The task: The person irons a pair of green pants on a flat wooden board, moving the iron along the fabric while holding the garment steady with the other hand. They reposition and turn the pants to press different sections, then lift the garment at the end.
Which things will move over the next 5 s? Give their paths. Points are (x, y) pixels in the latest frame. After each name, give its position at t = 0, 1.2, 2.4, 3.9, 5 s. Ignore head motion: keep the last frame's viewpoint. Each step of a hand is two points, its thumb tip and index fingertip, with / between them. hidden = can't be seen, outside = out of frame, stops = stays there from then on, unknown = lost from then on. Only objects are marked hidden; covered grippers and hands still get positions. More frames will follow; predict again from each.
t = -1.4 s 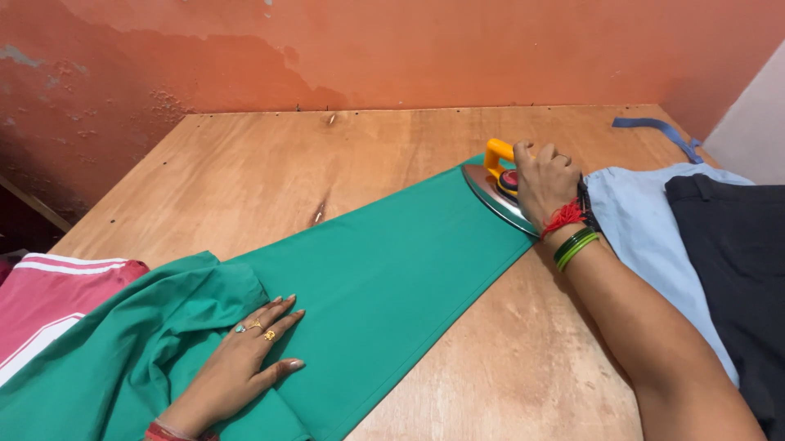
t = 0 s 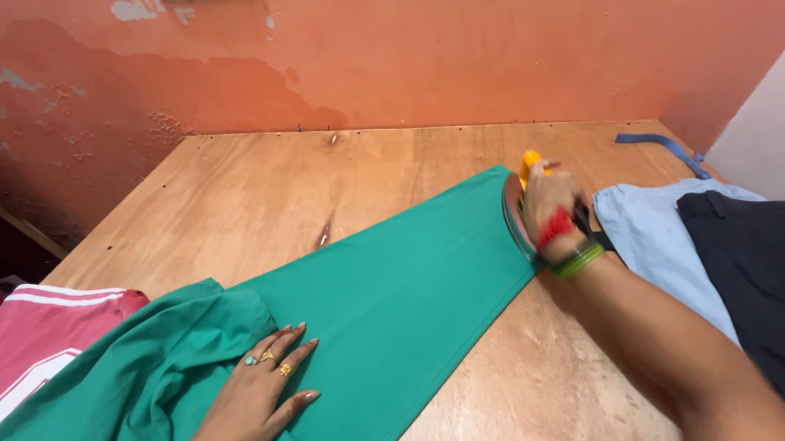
iron with orange handle: (532, 208) (474, 208) (348, 264) (439, 317) (400, 331)
left hand: (316, 392)/(315, 335) (317, 385)/(319, 331) (249, 352)/(273, 329) (256, 358)/(268, 322) (267, 357)/(266, 324)
right hand: (526, 192)/(556, 162) (476, 189)/(483, 180) (342, 248)/(356, 231) (437, 291)/(443, 263) (402, 313)/(417, 284)

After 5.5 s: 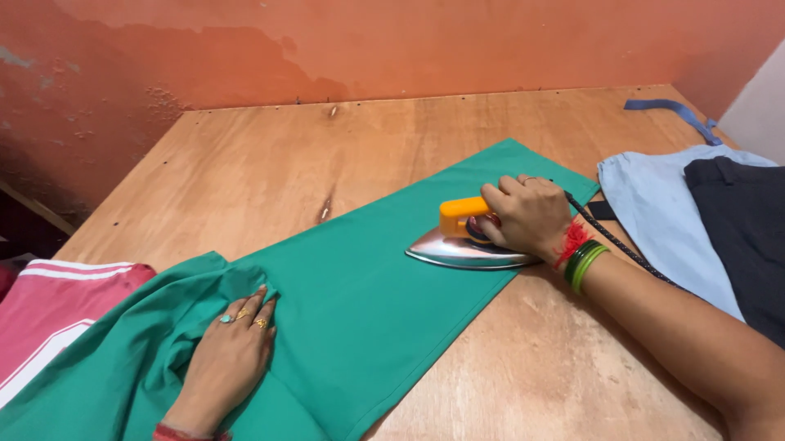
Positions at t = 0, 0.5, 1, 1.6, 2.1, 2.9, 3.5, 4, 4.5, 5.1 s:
iron with orange handle: (476, 235) (498, 200) (497, 192) (479, 425) (480, 399) stops
green pants: (307, 306) (307, 306) (307, 304) (327, 301) (319, 306) (313, 300) (303, 302) (316, 299) (313, 295) (293, 308)
left hand: (272, 331)/(271, 296) (270, 331)/(271, 295) (272, 326)/(268, 294) (358, 172)/(347, 139) (446, 213)/(455, 193) (315, 358)/(316, 305) (314, 365)/(309, 312) (297, 437)/(314, 374) (251, 384)/(260, 361) outside
right hand: (478, 221)/(498, 204) (500, 184)/(518, 172) (490, 175)/(512, 164) (453, 365)/(462, 338) (563, 150)/(533, 165) (530, 162)/(539, 156) (527, 159)/(537, 144) (505, 232)/(502, 216) (465, 273)/(449, 259) (562, 112)/(553, 105)

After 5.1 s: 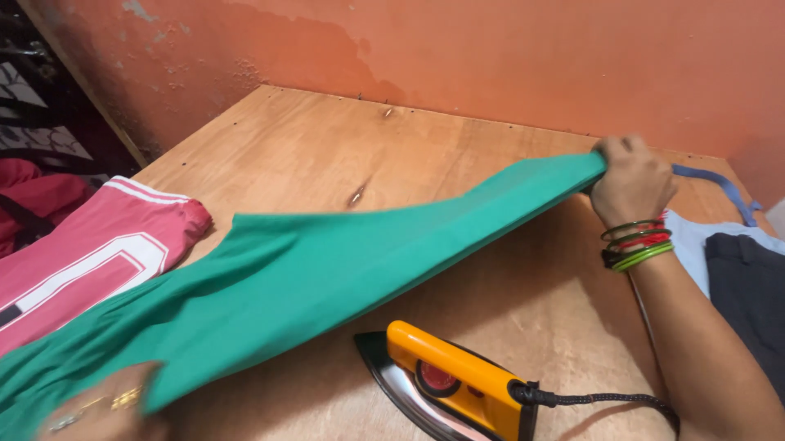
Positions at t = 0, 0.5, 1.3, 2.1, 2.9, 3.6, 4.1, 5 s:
iron with orange handle: (450, 383) (450, 383) (450, 383) (450, 383) (450, 383) (450, 383) (450, 383) (399, 269)
green pants: (313, 276) (317, 228) (334, 248) (328, 249) (333, 244) (326, 245) (314, 241) (291, 234)
left hand: (159, 415)/(165, 358) (108, 161)/(103, 93) (315, 272)/(313, 232) unknown
right hand: (606, 161)/(599, 152) (655, 147)/(656, 130) (510, 241)/(527, 212) (606, 264)/(618, 252) (563, 189)/(558, 184) (502, 244)/(498, 220) (488, 241)/(489, 217) (405, 257)/(380, 234)

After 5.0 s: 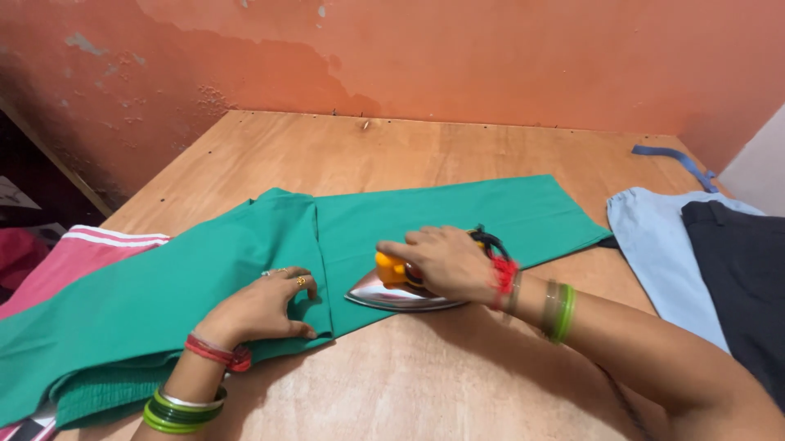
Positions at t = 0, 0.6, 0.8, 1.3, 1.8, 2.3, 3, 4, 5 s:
iron with orange handle: (411, 277) (375, 216) (372, 264) (368, 210) (360, 267) (326, 242) (478, 270) (448, 209) (553, 222)
green pants: (288, 260) (288, 260) (288, 260) (286, 262) (274, 271) (261, 282) (285, 272) (302, 266) (302, 266)
left hand: (312, 339)/(315, 296) (310, 301)/(302, 290) (319, 293)/(314, 275) (338, 306)/(323, 291) (210, 302)/(202, 296) (205, 292)/(196, 299) (223, 262)/(218, 253) (395, 333)/(380, 282) (385, 329)/(378, 283)
right hand: (408, 265)/(380, 245) (357, 208)/(359, 191) (359, 254)/(354, 242) (342, 206)/(350, 181) (350, 251)/(347, 237) (304, 235)/(308, 218) (474, 251)/(478, 239) (437, 189)/(444, 182) (551, 195)/(570, 177)

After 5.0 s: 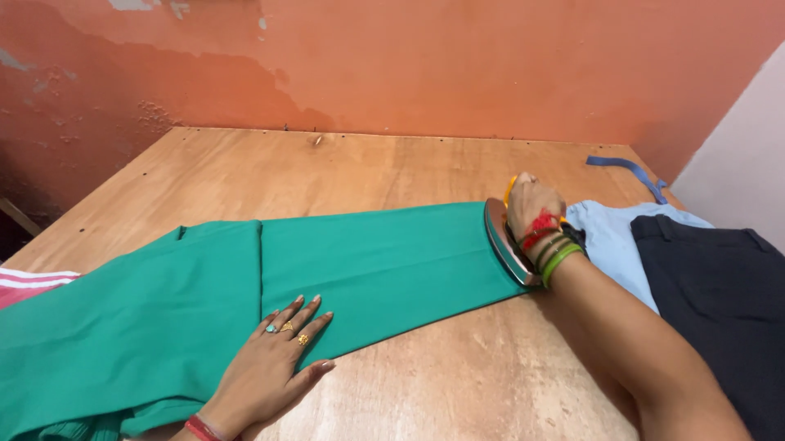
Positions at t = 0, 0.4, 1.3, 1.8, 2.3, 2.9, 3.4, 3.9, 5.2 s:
iron with orange handle: (515, 235) (507, 220) (411, 225) (338, 256) (320, 250) (488, 267) (337, 328) (444, 278) (422, 226)
left hand: (332, 363)/(327, 311) (331, 364)/(328, 314) (339, 369)/(336, 318) (344, 377)/(337, 324) (354, 393)/(340, 339) (316, 332)/(311, 303) (267, 294)/(300, 284) (319, 345)/(318, 310) (340, 371)/(339, 319)
right hand: (510, 208)/(529, 189) (491, 194)/(506, 185) (401, 210)/(412, 200) (331, 235)/(332, 218) (303, 231)/(310, 221) (484, 249)/(494, 237) (337, 303)/(339, 291) (426, 255)/(452, 246) (413, 208)/(423, 199)

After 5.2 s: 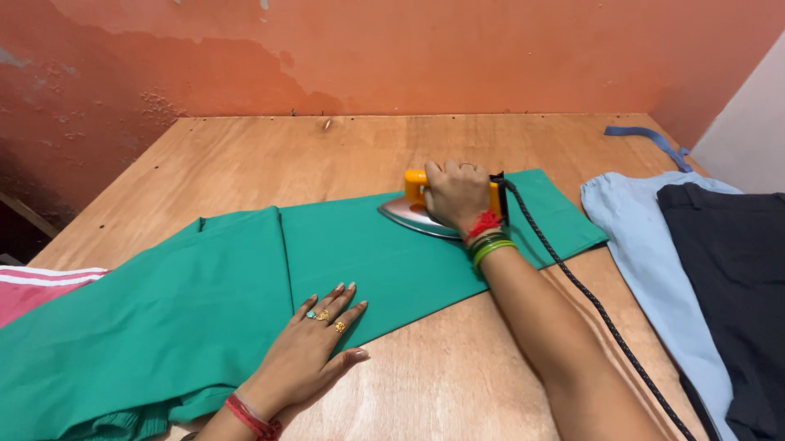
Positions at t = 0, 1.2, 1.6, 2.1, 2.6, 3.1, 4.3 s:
iron with orange handle: (438, 206) (536, 200) (504, 191) (432, 250) (405, 215) (438, 307) (402, 409)
left hand: (368, 353)/(361, 302) (362, 355)/(360, 307) (362, 348)/(361, 302) (355, 344)/(348, 315) (332, 315)/(326, 314) (257, 358)/(267, 303) (73, 300)/(17, 291)
right hand: (428, 188)/(438, 178) (545, 168)/(556, 153) (497, 175)/(511, 164) (426, 236)/(428, 215) (380, 210)/(396, 183) (423, 290)/(433, 275) (396, 285)/(392, 254)

